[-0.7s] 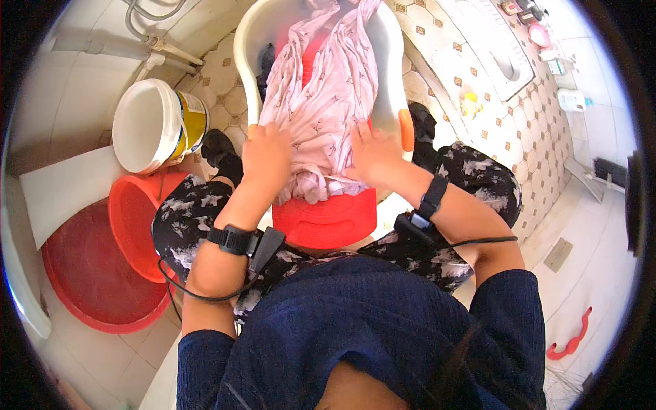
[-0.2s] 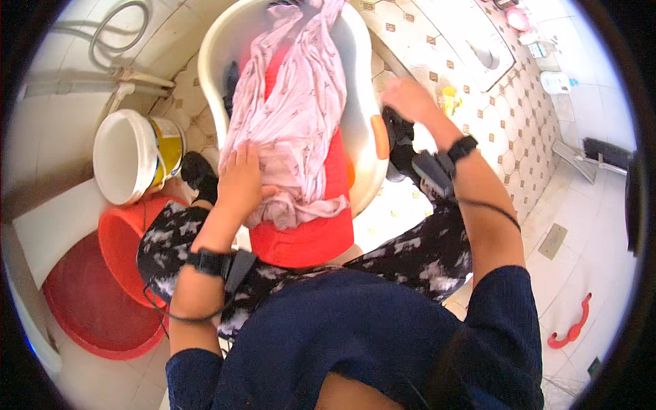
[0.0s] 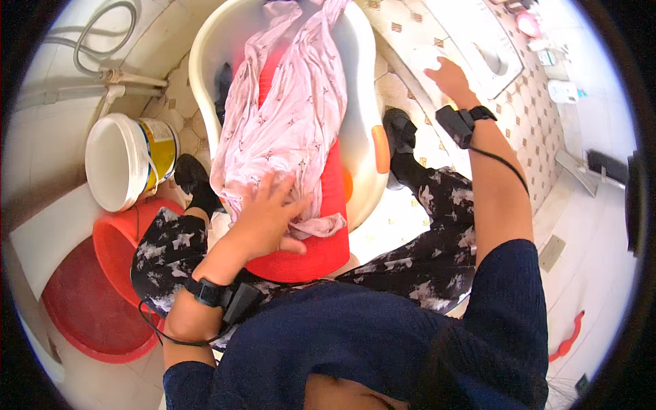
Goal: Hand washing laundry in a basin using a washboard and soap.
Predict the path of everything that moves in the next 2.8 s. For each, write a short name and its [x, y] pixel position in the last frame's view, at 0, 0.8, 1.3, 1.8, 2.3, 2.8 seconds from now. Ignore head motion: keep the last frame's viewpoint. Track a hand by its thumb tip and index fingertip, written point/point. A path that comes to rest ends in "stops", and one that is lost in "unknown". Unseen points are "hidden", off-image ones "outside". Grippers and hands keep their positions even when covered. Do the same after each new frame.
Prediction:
pink patterned garment: [281, 138] [280, 142] [270, 147] [269, 169] [273, 146] [301, 134]
left hand: [293, 234]/[305, 183] [284, 211]/[303, 196] [275, 216]/[292, 206] [275, 234]/[295, 229] [278, 215]/[289, 190] [293, 146]/[286, 136]
right hand: [425, 70]/[437, 60] [407, 46]/[402, 36] [313, 135]/[318, 132] [282, 145]/[279, 143] [311, 184]/[286, 163] [386, 86]/[389, 74]

